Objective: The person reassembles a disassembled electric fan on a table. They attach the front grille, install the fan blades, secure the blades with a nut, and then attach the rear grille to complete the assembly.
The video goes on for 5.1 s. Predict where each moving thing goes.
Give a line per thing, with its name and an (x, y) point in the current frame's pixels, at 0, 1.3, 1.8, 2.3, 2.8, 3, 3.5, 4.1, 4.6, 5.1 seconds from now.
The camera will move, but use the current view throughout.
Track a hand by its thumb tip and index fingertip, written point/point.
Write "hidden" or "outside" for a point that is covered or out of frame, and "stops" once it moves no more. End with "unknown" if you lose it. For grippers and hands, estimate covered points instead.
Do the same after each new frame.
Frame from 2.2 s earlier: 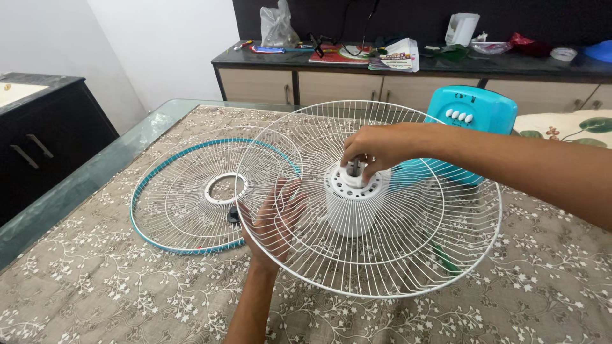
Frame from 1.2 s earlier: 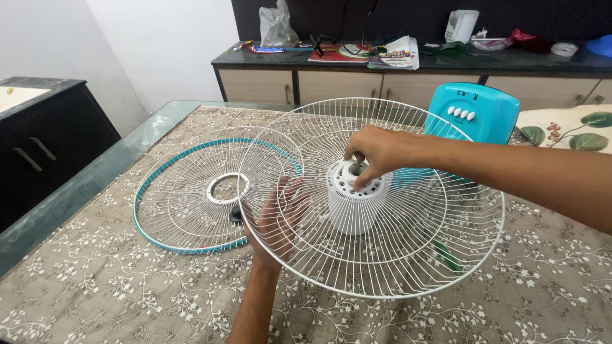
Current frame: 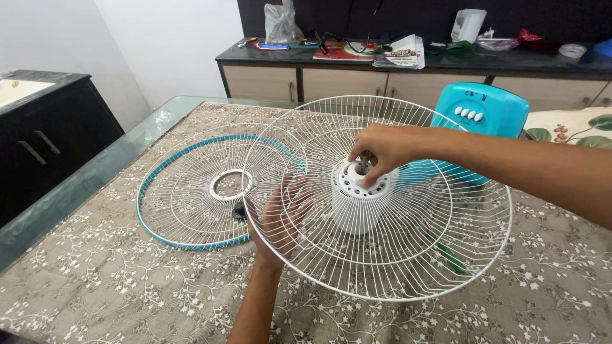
right hand: (368, 187)/(351, 160) (378, 180)/(339, 179) (375, 184)/(340, 172) (369, 185)/(351, 160) (364, 191)/(342, 151) (370, 186)/(345, 169) (351, 187)/(372, 166) (362, 190)/(355, 167) (361, 185)/(337, 166) (344, 174)/(373, 163)

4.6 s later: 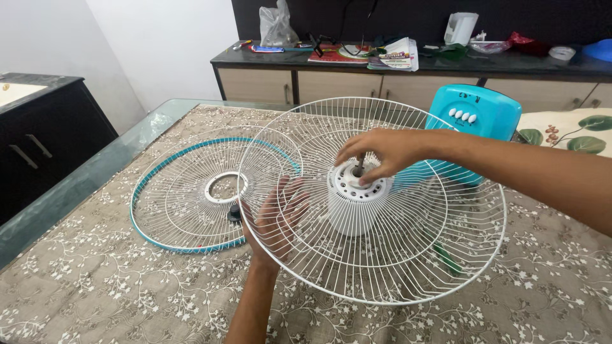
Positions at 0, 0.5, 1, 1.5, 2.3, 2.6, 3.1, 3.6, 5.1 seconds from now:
left hand: (239, 203)/(285, 182) (239, 203)/(287, 181) (239, 204)/(287, 181) (240, 203)/(288, 181) (238, 203)/(286, 181) (236, 204)/(286, 180) (226, 210)/(272, 179) (232, 207)/(274, 178) (232, 206)/(274, 181)
right hand: (358, 187)/(335, 167) (342, 176)/(371, 165) (365, 190)/(350, 173) (354, 183)/(350, 158) (349, 187)/(359, 168) (344, 168)/(356, 166) (351, 173)/(347, 154) (356, 187)/(350, 161) (341, 184)/(366, 178)

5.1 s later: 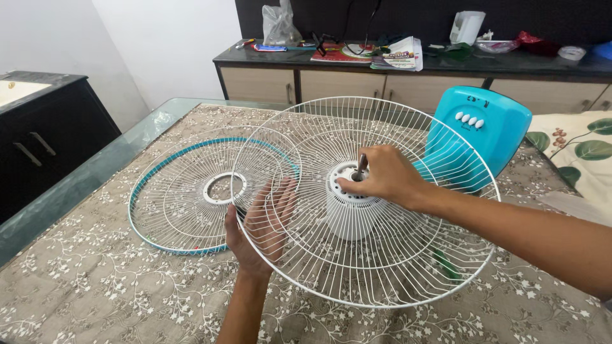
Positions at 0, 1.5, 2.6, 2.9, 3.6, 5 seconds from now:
left hand: (229, 207)/(272, 182) (227, 207)/(273, 182) (228, 206)/(274, 181) (228, 206)/(274, 182) (228, 206)/(274, 181) (316, 221)/(326, 207)
right hand: (340, 185)/(366, 179) (362, 195)/(338, 165) (347, 195)/(371, 178) (365, 195)/(341, 172) (355, 194)/(369, 172) (354, 197)/(349, 168)

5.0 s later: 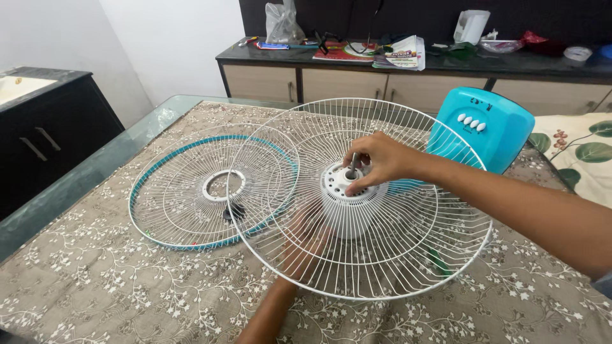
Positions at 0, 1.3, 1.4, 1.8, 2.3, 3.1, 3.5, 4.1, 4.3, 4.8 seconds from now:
white wire rear grille: (360, 195) (364, 192) (372, 192) (381, 191) (386, 191) (391, 186) stops
teal fan body with white motor: (409, 181) (423, 186) (432, 192) (443, 205) (449, 208) (443, 201) stops
white plastic lock nut: (351, 179) (377, 175) stops
white wire front grille with center ring: (223, 185) (223, 185) (223, 185) (223, 185) (223, 185) (223, 185) (205, 186) (165, 152) (176, 162) (189, 170)
black blade cap nut: (233, 213) (233, 213) (233, 213) (233, 213) (233, 213) (233, 213) (207, 210) (166, 182) (175, 190) (192, 194)
left hand: (312, 219)/(324, 205) (359, 201)/(354, 184) (363, 196)/(357, 179) (376, 189)/(372, 172) (382, 201)/(378, 184) (245, 227)/(235, 215) (228, 223)/(222, 221) (197, 196)/(192, 190) (200, 201)/(194, 195) (211, 205)/(203, 198)
right hand: (351, 195)/(347, 167) (425, 198)/(431, 166) (435, 204)/(442, 173) (454, 222)/(463, 190) (548, 232)/(561, 220) (533, 223)/(575, 212) unknown

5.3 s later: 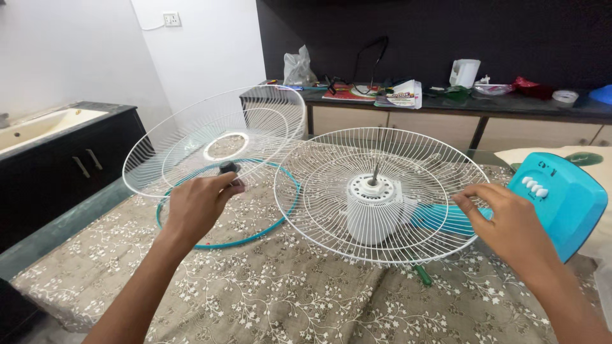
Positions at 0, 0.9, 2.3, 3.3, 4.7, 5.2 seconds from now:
white wire front grille with center ring: (227, 146) (353, 130) (221, 193) (232, 200) stops
black blade cap nut: (229, 169) (343, 171) (529, 213) outside outside outside
translucent three-blade fan propeller: (587, 220) (587, 220) (587, 220) (587, 220) outside outside
left hand: (242, 191)/(237, 183) (345, 221)/(344, 219) (243, 216)/(236, 212) (399, 297)/(393, 299) outside unknown
right hand: (455, 201)/(460, 194) (349, 181)/(329, 160) (529, 208)/(519, 198) outside outside outside

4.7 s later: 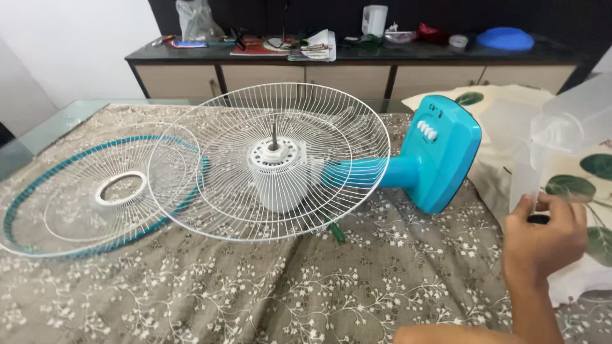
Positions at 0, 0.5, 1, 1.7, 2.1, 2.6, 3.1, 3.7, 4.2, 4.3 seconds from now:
black blade cap nut: (538, 219) (562, 197) (494, 140) (404, 106) (362, 91) (359, 135) (354, 141) (361, 130) (356, 134) (351, 135)
translucent three-blade fan propeller: (552, 132) (549, 92) (418, 46) (272, 94) (279, 57) (266, 102) (268, 110) (273, 114) stops
right hand: (528, 209)/(531, 208) (538, 182)/(541, 188) (455, 140)/(463, 136) (341, 126)/(333, 117) (330, 96)/(336, 88) (321, 122)/(317, 130) (317, 134)/(321, 143) (324, 127)/(323, 137) (322, 141)/(329, 148) (319, 141)/(329, 150)

